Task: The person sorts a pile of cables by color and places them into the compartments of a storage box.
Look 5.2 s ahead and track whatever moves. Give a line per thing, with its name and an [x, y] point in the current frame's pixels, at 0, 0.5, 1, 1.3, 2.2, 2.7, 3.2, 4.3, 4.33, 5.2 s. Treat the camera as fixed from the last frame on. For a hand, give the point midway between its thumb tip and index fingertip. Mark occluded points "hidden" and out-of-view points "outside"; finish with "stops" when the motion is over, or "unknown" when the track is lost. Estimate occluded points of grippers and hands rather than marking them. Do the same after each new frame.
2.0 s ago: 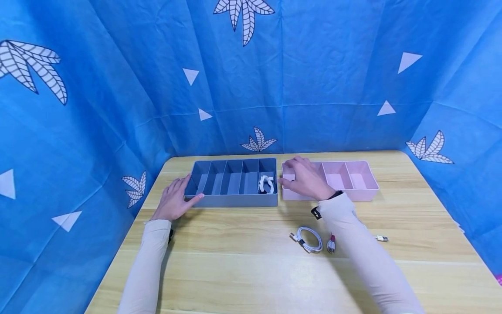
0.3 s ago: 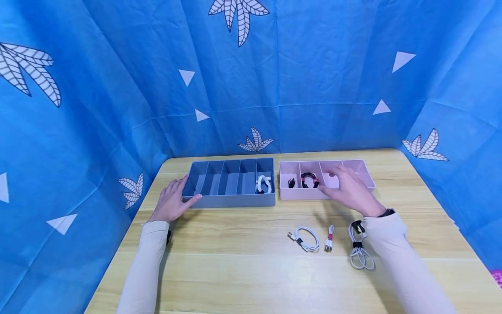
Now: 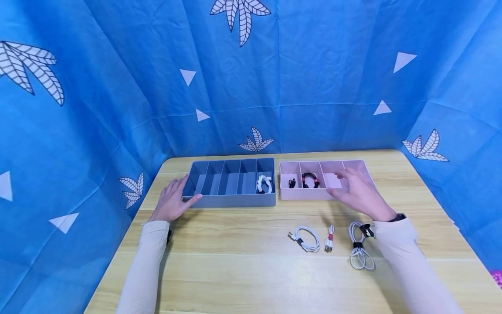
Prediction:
right hand: [328, 181] [342, 191] [350, 203] [354, 211] [362, 227] [362, 233] [362, 238] [356, 240] [355, 240] [351, 247]

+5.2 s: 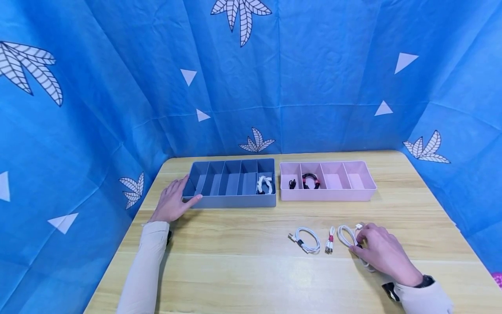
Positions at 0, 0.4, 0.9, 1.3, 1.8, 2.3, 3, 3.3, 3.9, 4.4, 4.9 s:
white coiled USB cable with black strap: [354, 242] [353, 242] [352, 242] [353, 242] [353, 241] [353, 239] [351, 236] [351, 233] [350, 230] [348, 225] [347, 224]
right hand: [351, 248] [351, 249] [351, 248] [353, 249] [352, 247] [352, 245] [351, 241] [351, 238] [350, 234] [349, 230] [347, 227]

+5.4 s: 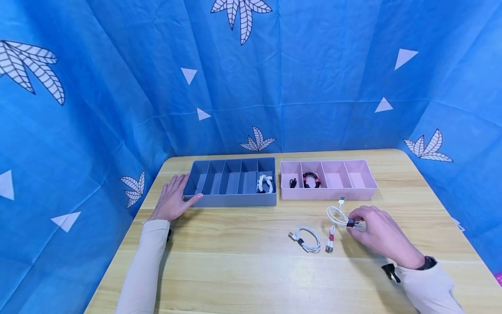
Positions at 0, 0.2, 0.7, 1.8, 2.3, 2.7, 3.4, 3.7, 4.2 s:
white coiled USB cable with black strap: [347, 221] [346, 219] [341, 212] [332, 199] [327, 195] [324, 192] [313, 185] [306, 182] [298, 178]
right hand: [347, 225] [346, 223] [341, 217] [332, 203] [328, 199] [325, 196] [314, 189] [307, 186] [299, 183]

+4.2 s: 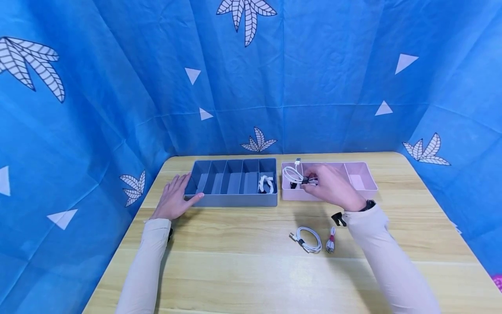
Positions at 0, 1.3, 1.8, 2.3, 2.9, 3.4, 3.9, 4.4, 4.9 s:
white coiled USB cable with black strap: [300, 178] [284, 172] [279, 170] [273, 168] [266, 166] [261, 165] [256, 164] [252, 164] [249, 165]
right hand: [301, 183] [284, 176] [279, 173] [273, 172] [265, 169] [260, 169] [255, 168] [251, 168] [247, 170]

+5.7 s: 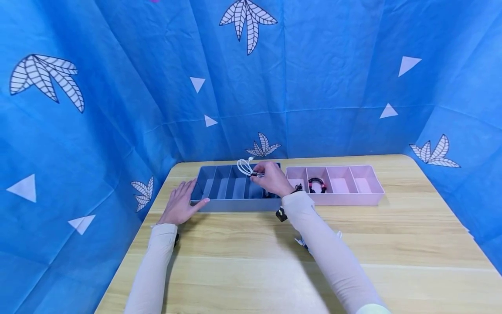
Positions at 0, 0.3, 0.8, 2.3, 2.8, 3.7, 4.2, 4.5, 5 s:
white coiled USB cable with black strap: [250, 171] [250, 171] [247, 171] [252, 176] [253, 184] stops
right hand: [248, 176] [247, 175] [244, 176] [249, 172] [254, 171] [263, 172] [274, 172] [281, 173] [291, 177]

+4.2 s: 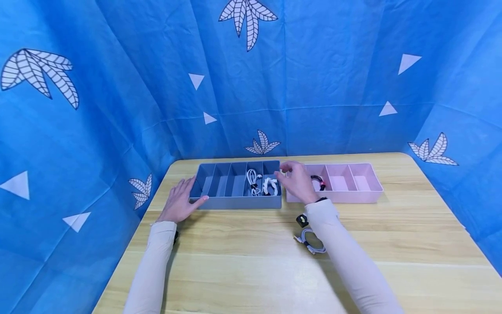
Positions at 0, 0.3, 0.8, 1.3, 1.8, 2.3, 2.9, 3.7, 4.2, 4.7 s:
right hand: [274, 170] [281, 171] [291, 175] [300, 182] [312, 190] [321, 198] [331, 210] [339, 224] [340, 230] [339, 235]

